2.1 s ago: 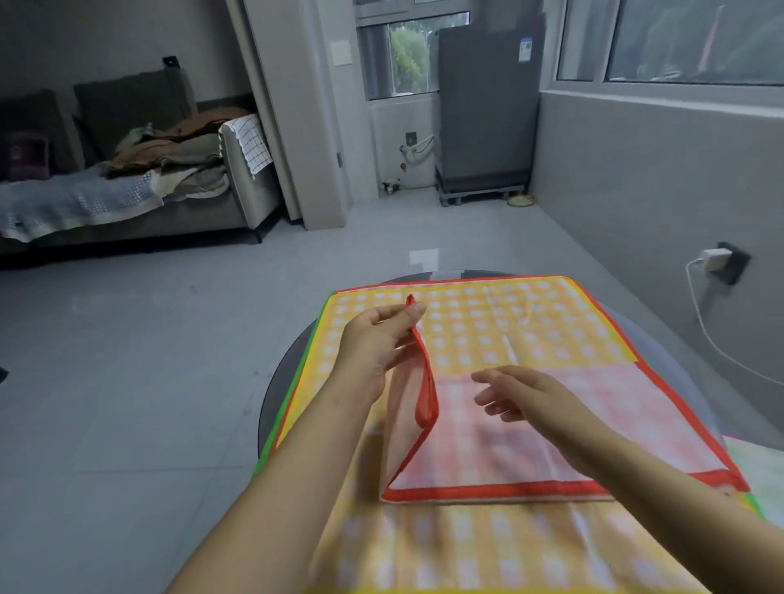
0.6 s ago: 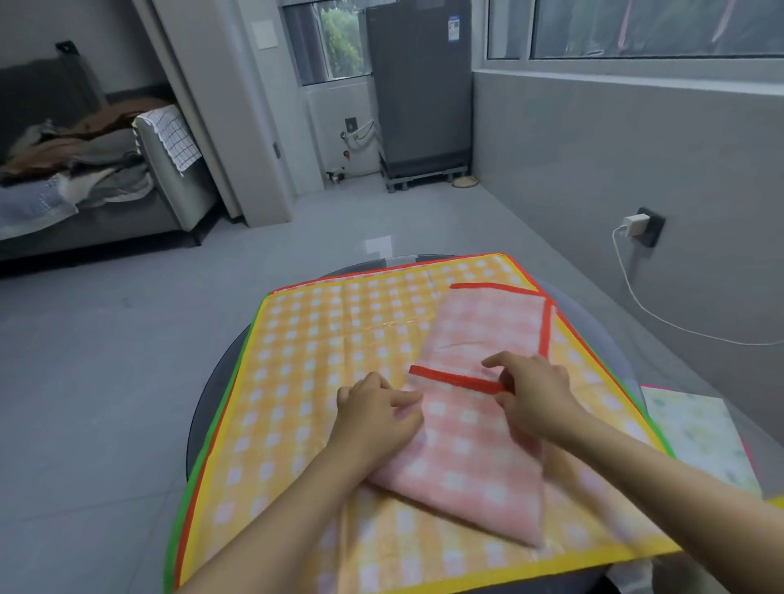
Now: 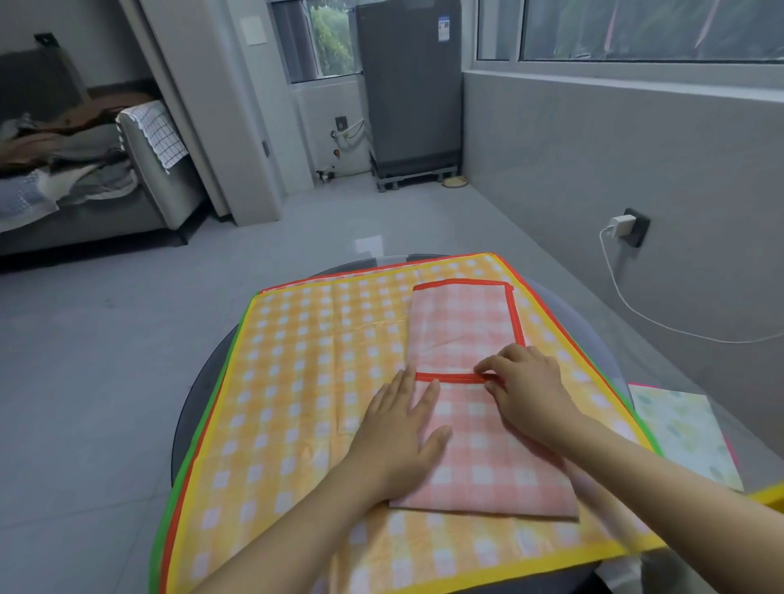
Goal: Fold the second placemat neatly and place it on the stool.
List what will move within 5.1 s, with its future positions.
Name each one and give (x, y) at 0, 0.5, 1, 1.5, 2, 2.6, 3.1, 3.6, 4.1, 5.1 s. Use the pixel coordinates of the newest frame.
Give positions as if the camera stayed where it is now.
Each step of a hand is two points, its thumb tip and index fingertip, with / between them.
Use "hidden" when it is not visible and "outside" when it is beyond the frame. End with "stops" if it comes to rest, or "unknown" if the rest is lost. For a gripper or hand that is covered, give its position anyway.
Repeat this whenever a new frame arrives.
pink checked placemat with red trim: (469, 394) (467, 394) (472, 392) (473, 386) (467, 384) (485, 438) (483, 441) (483, 440) (478, 437) outside
left hand: (447, 420)/(437, 370) (447, 422)/(435, 372) (454, 387)/(429, 376) (417, 345)/(398, 345) (398, 330)/(412, 351) (415, 375)/(423, 383) (439, 389)/(430, 370) (472, 405)/(453, 362) (425, 388)/(422, 366) (720, 296)/(711, 294)
right hand: (485, 367)/(474, 357) (489, 412)/(489, 358) (487, 403)/(498, 361) (513, 351)/(524, 347) (521, 338)/(523, 351) (512, 368)/(513, 367) (511, 382)/(510, 379) (505, 405)/(500, 356) (521, 370)/(515, 364) outside

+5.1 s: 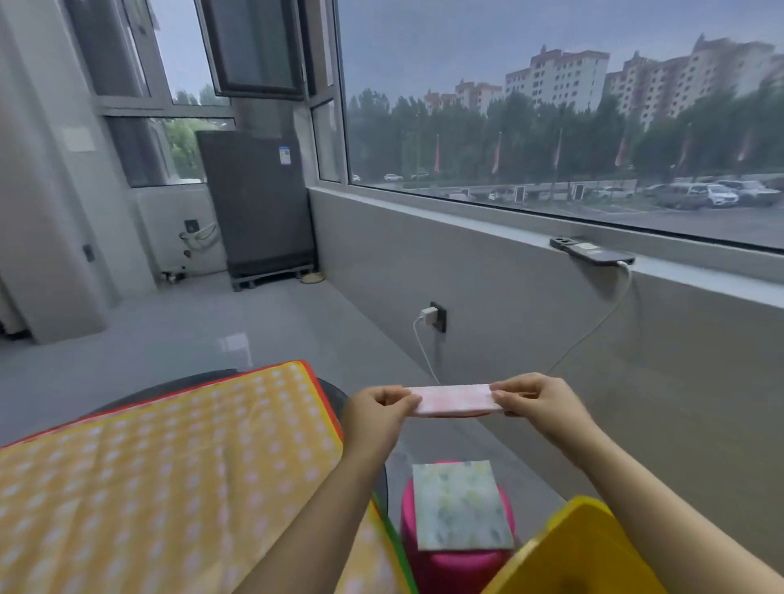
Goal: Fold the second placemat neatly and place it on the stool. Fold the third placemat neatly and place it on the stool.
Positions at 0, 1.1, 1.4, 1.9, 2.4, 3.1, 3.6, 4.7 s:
pink checked placemat with red trim: (454, 399) (453, 496) stops
yellow checked placemat with yellow trim: (172, 484) (172, 484) (172, 484) (172, 484) (172, 484) (172, 484) (172, 484) (207, 535)
left hand: (417, 394)/(412, 394) (426, 532)/(421, 511) (425, 533)/(421, 511) (450, 480)/(439, 456) (315, 455)/(318, 413) outside outside (24, 552)/(9, 571)
right hand: (493, 394)/(489, 392) (493, 524)/(487, 507) (495, 529)/(488, 509) (484, 481)/(482, 461) (369, 431)/(360, 407) outside outside (122, 502)/(150, 501)

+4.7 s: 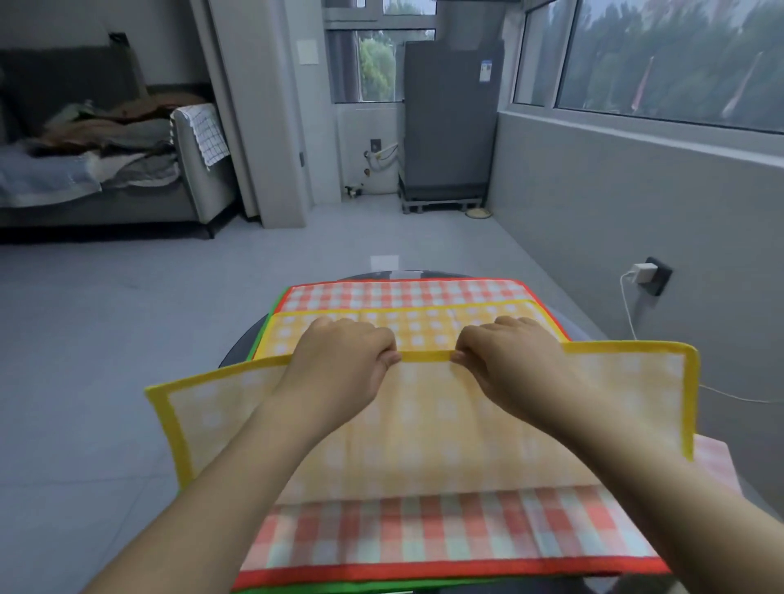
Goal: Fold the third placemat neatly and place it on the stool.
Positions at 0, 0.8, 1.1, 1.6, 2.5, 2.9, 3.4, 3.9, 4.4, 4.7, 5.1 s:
yellow checked placemat with yellow trim: (423, 404) (416, 399) (417, 392) (431, 396) (422, 395) (409, 393) (397, 390) (408, 392) (404, 383) (416, 379) (429, 423)
left hand: (392, 354)/(379, 364) (396, 375)/(397, 362) (427, 418)/(419, 378) (427, 417)/(419, 376) (419, 413)/(409, 374) (320, 418)/(310, 381) (336, 376)/(331, 359) (372, 301)/(375, 295) (378, 287)/(371, 292) (376, 282)/(376, 282) (382, 402)/(382, 408)
right hand: (451, 344)/(464, 352) (431, 370)/(442, 365) (435, 368)/(439, 365) (495, 423)/(487, 381) (438, 396)/(431, 366) (439, 396)/(431, 365) (431, 365)/(426, 347) (434, 302)/(432, 297) (443, 280)/(442, 285) (454, 266)/(451, 266) (477, 377)/(474, 383)

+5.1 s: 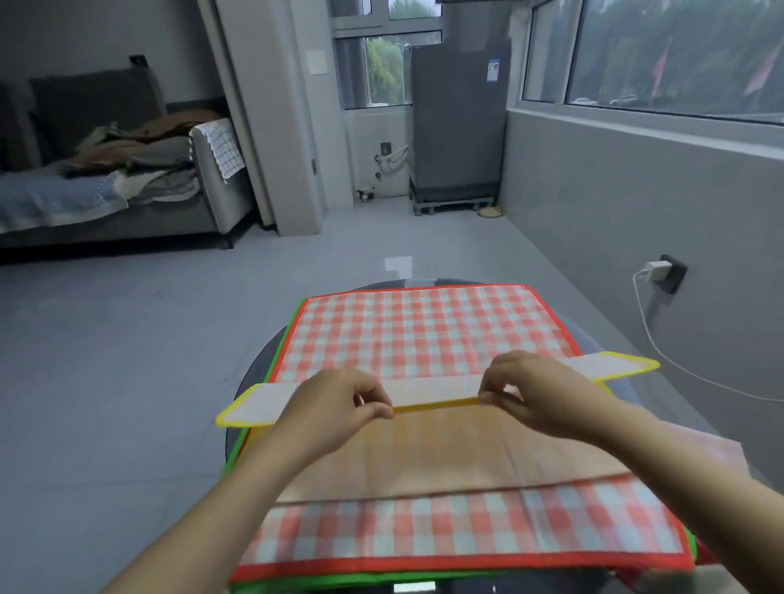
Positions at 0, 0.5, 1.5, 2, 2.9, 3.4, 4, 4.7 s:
yellow checked placemat with yellow trim: (435, 429) (432, 435) (444, 436) (437, 440) (448, 439) (418, 438) (430, 436) (443, 433)
left hand: (391, 410)/(391, 416) (399, 473)/(400, 480) (425, 408)/(421, 372) (425, 406)/(421, 370) (425, 405)/(421, 369) (372, 408)/(370, 373) (302, 397)/(316, 386) (302, 399)/(288, 375)
right hand: (478, 386)/(476, 390) (484, 466)/(484, 468) (484, 474)/(483, 473) (441, 407)/(436, 380) (489, 379)/(491, 349) (428, 404)/(430, 365) (386, 416)/(381, 392) (356, 478)/(357, 407)

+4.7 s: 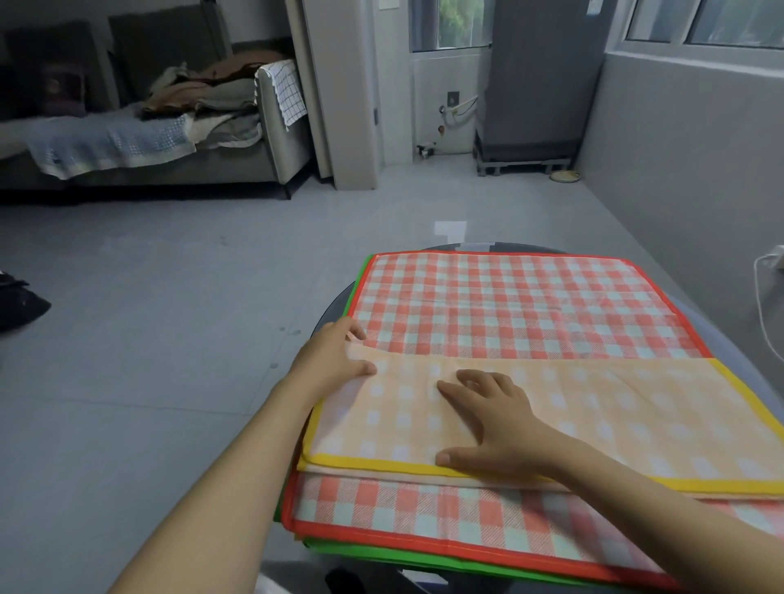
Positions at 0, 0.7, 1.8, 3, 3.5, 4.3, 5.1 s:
yellow checked placemat with yellow trim: (533, 419) (599, 419) (599, 425) (590, 416) (591, 418) (581, 406) (591, 461)
left hand: (377, 362)/(363, 335) (446, 278)/(444, 287) (553, 372)/(556, 367) (567, 429)/(558, 376) (562, 390)/(550, 395) (528, 338)/(521, 349) (535, 374)/(545, 380)
right hand: (438, 455)/(436, 377) (471, 402)/(471, 373) (576, 431)/(601, 416) (642, 458)/(621, 391) (621, 417)/(623, 397) (647, 376)/(653, 379) (654, 407)/(646, 402)

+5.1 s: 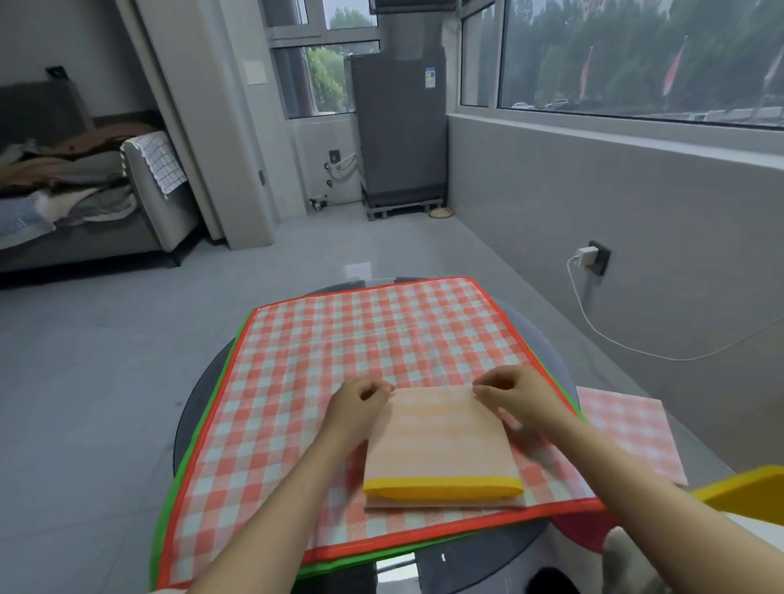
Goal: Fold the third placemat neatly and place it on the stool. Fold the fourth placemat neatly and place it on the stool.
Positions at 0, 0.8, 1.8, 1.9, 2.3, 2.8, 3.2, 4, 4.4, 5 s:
yellow checked placemat with yellow trim: (440, 443) (436, 450) (494, 396) (516, 371) (638, 351) (634, 379) (598, 438) stops
left hand: (387, 383)/(397, 386) (402, 411)/(388, 378) (442, 331)/(439, 336) (478, 307)/(474, 318) (635, 305)/(633, 321) (617, 371)/(605, 352) (581, 441)/(579, 420) (583, 449)/(581, 429) (624, 411)/(605, 388) (536, 344)/(529, 310)
right hand: (475, 387)/(472, 384) (458, 413)/(468, 376) (567, 333)/(568, 340) (608, 309)/(602, 327) (752, 325)/(736, 336) (707, 398)/(706, 376) (654, 455)/(653, 438) (660, 469)/(654, 455) (677, 441)/(676, 414) (594, 344)/(586, 316)

